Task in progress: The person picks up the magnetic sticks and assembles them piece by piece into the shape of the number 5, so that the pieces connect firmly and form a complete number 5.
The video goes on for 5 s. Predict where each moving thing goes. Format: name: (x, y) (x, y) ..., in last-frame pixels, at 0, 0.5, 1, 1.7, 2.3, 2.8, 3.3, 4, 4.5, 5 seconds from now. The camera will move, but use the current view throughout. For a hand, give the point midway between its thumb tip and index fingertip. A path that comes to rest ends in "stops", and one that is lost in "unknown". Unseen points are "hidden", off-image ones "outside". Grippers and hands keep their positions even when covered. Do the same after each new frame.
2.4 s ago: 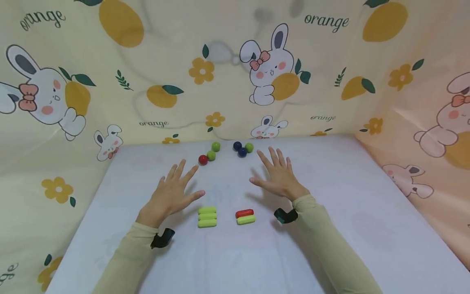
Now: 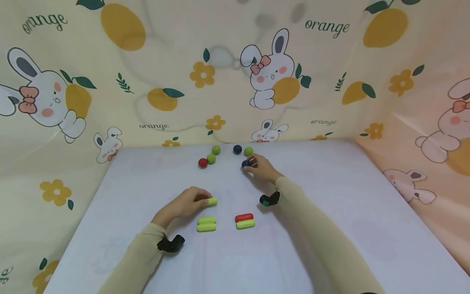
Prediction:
lime green magnetic stick: (209, 202) (213, 196) (217, 196) (222, 197) (225, 197) (229, 192) stops
dark blue magnetic ball: (246, 164) (249, 175) (245, 186) (235, 197) (238, 196) (242, 190) stops
red magnetic ball: (203, 163) (203, 163) (203, 163) (203, 163) (203, 163) (203, 163) (203, 163) (202, 163) (202, 173) (212, 186)
left hand: (214, 200) (218, 194) (223, 195) (228, 196) (228, 195) (215, 183) (205, 163) (208, 163) (208, 172) (217, 185)
right hand: (250, 164) (252, 175) (247, 187) (238, 197) (241, 196) (245, 192) stops

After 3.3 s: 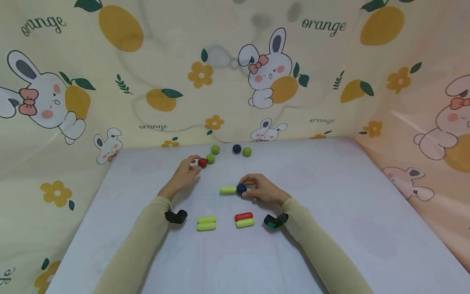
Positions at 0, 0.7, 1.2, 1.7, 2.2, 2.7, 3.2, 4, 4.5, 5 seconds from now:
red magnetic ball: (203, 163) (201, 163) (201, 173) (211, 186) (213, 188) stops
left hand: (205, 162) (207, 163) (208, 171) (217, 184) (219, 188) (221, 189) (219, 187) (212, 200) (214, 218) (213, 212)

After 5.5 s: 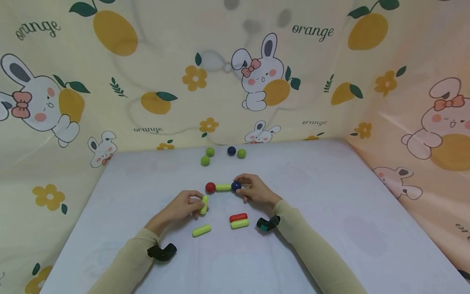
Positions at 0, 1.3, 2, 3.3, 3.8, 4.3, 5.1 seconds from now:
lime green magnetic stick: (204, 205) (208, 199) stops
green magnetic ball: (242, 154) (242, 154) (242, 154) (242, 154) (242, 154) (244, 159) (235, 170)
right hand: (239, 186) (239, 186) (239, 186) (241, 176) (246, 151) (248, 158) (239, 169)

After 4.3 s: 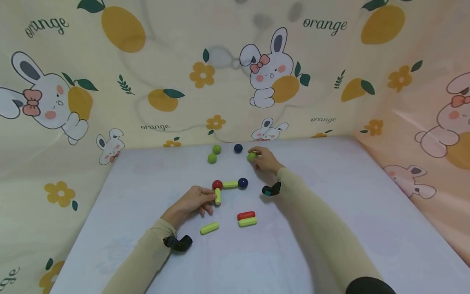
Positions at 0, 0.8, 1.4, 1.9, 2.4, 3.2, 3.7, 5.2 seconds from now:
green magnetic ball: (251, 157) (243, 168) (231, 186) (223, 203) (220, 209) (221, 203) stops
right hand: (255, 156) (246, 167) (235, 186) (227, 202) (224, 207) (224, 200) (224, 198) (249, 213)

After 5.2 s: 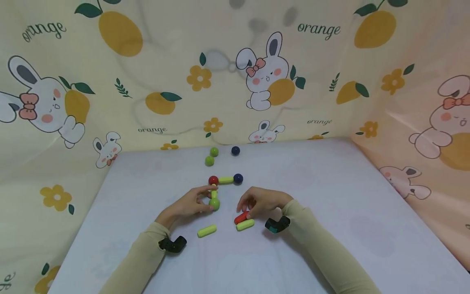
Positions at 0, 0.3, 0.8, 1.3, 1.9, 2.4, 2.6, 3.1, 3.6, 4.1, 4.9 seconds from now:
red magnetic stick: (242, 217) (242, 217) (240, 205) (232, 202) (229, 202) stops
dark blue magnetic ball: (235, 151) (235, 151) (235, 151) (235, 151) (235, 151) (235, 151) (235, 151) (235, 151) (235, 151) (236, 151) (246, 155)
right hand: (246, 215) (247, 216) (246, 205) (238, 202) (235, 202) (235, 201) (235, 201) (239, 184) (244, 153) (237, 150) (248, 154)

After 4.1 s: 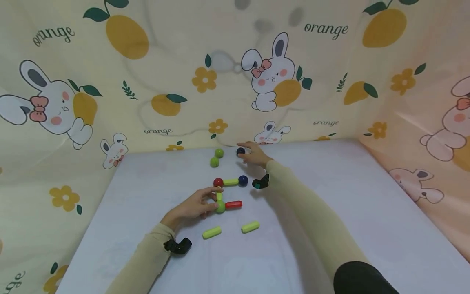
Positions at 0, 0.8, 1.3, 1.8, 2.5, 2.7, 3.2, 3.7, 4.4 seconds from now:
dark blue magnetic ball: (241, 152) (251, 156) (256, 168) (251, 190) (248, 201) (247, 202) (247, 202) (246, 202) (245, 197)
right hand: (242, 151) (253, 156) (258, 167) (254, 189) (250, 200) (250, 201) (250, 203) (250, 202) (248, 197)

